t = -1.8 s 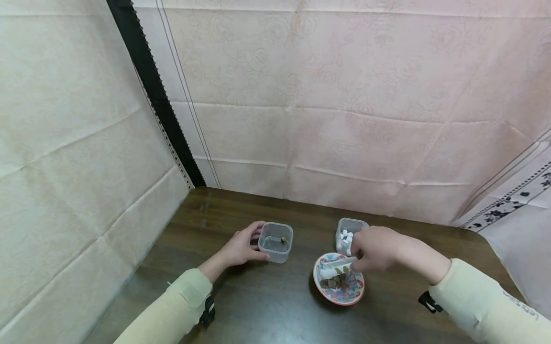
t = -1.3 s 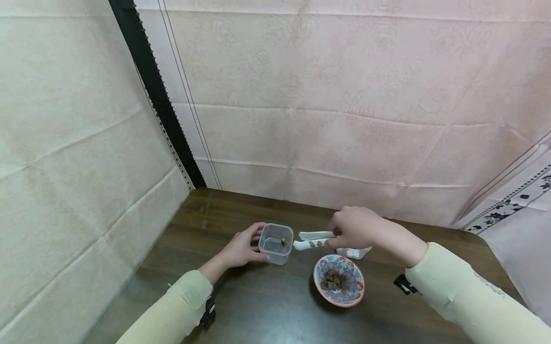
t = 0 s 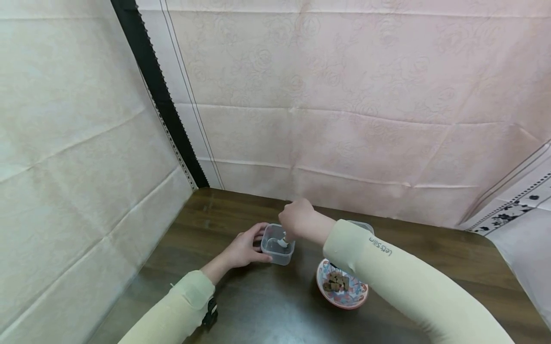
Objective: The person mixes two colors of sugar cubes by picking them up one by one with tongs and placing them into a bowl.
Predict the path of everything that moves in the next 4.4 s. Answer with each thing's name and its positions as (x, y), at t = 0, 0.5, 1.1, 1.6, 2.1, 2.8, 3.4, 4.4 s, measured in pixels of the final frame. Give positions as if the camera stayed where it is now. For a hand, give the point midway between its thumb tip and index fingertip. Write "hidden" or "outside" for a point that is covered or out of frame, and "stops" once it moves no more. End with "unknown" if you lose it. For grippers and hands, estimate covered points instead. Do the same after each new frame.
small white patterned tongs: (285, 239) (284, 242) (283, 239) (279, 243) (281, 238) (300, 233) (330, 241) (351, 280)
right hand: (289, 234) (286, 236) (286, 235) (284, 235) (288, 234) (319, 233) (349, 245) (369, 281)

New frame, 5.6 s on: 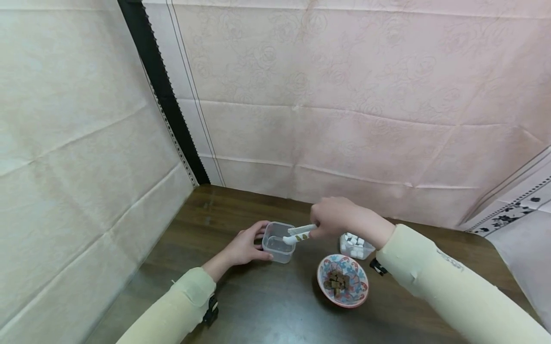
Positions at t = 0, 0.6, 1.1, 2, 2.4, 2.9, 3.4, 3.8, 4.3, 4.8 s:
small white patterned tongs: (300, 233) (291, 239) (288, 245) (287, 236) (308, 234) (334, 244) (355, 264) (358, 276) (360, 277) (363, 272)
right hand: (318, 233) (298, 230) (289, 234) (300, 229) (324, 232) (352, 242) (375, 265) (376, 277) (378, 281) (381, 275)

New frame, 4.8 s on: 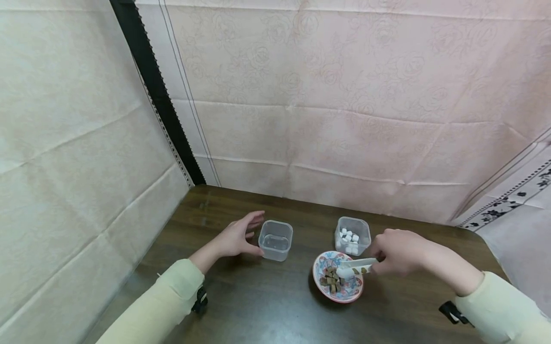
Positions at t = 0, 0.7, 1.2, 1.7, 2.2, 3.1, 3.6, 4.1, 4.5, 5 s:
small white patterned tongs: (356, 268) (368, 247) (377, 240) (377, 236) (375, 233) (367, 231) (359, 230) (354, 230) stops
left hand: (262, 232) (297, 215) (328, 221) (340, 228) (344, 229) stops
right hand: (374, 270) (385, 255) (391, 250) (390, 245) (388, 242) (379, 237) (370, 234) (364, 232) stops

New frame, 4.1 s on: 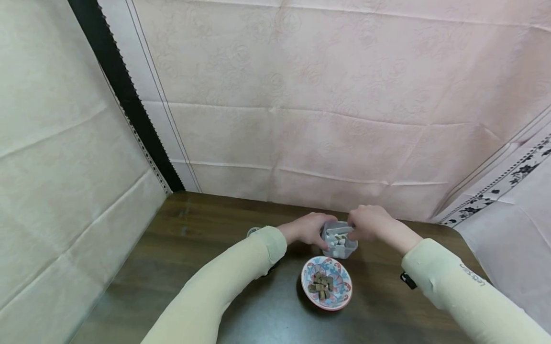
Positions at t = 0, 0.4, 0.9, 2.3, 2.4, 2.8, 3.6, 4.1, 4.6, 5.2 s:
small white patterned tongs: (342, 234) (344, 237) (342, 238) (341, 236) (341, 236) (344, 236) (353, 245) (342, 270) (343, 266) (356, 234)
white sugar cube: hidden hidden hidden hidden hidden hidden (336, 244) (324, 271) stops
right hand: (352, 235) (354, 238) (352, 237) (351, 232) (352, 232) (359, 234) (374, 251) (363, 276) (359, 271) (370, 240)

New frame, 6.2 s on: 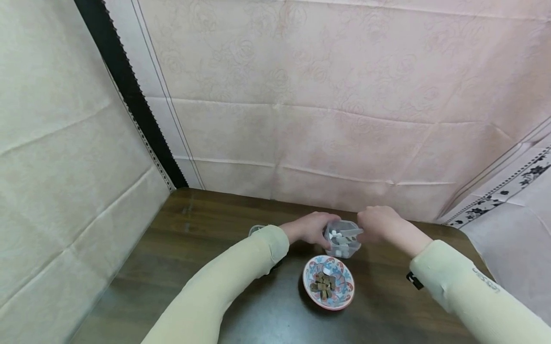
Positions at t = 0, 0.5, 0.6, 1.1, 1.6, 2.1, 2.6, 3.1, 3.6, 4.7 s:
small white patterned tongs: (350, 236) (348, 237) (348, 237) (348, 236) (344, 235) (345, 235) (358, 232) (359, 252) (356, 265) (359, 232)
white sugar cube: hidden hidden hidden hidden hidden hidden (344, 232) (340, 250) (336, 266) (333, 275)
right hand: (360, 236) (360, 235) (359, 236) (360, 237) (358, 237) (358, 234) (373, 234) (376, 258) (371, 271) (372, 238)

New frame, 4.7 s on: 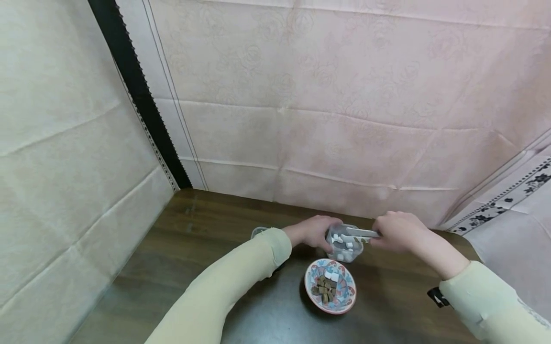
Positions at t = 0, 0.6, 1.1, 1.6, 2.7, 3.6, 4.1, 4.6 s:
small white patterned tongs: (362, 235) (351, 237) (347, 239) (355, 236) (362, 280) (365, 248) (354, 236) (346, 236)
right hand: (374, 242) (362, 239) (357, 238) (365, 240) (380, 284) (377, 257) (367, 240) (358, 240)

